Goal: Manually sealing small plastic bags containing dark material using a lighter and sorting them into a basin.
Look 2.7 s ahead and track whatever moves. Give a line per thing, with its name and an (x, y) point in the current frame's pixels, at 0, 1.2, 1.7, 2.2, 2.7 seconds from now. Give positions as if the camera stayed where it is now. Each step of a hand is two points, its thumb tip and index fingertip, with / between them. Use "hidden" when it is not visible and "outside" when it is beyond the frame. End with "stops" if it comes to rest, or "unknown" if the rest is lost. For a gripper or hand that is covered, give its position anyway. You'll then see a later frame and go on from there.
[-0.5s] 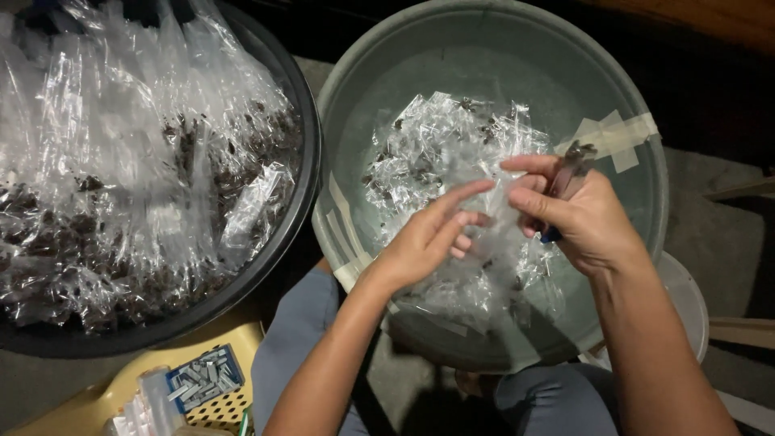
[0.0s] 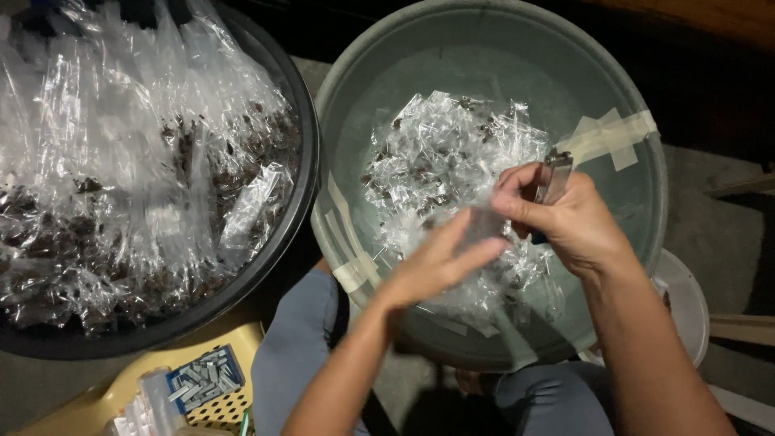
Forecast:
blue and metal stapler: (551, 191) (568, 173) (583, 176) (586, 183) (618, 188)
long clear plastic bag: (484, 226) (491, 241) hidden hidden hidden
left hand: (496, 242)/(496, 227) (443, 293)/(453, 299) (71, 127)/outside unknown
right hand: (497, 203)/(508, 197) (571, 131)/(558, 160) (575, 138)/(561, 158) (577, 148)/(558, 161) (614, 148)/(588, 162)

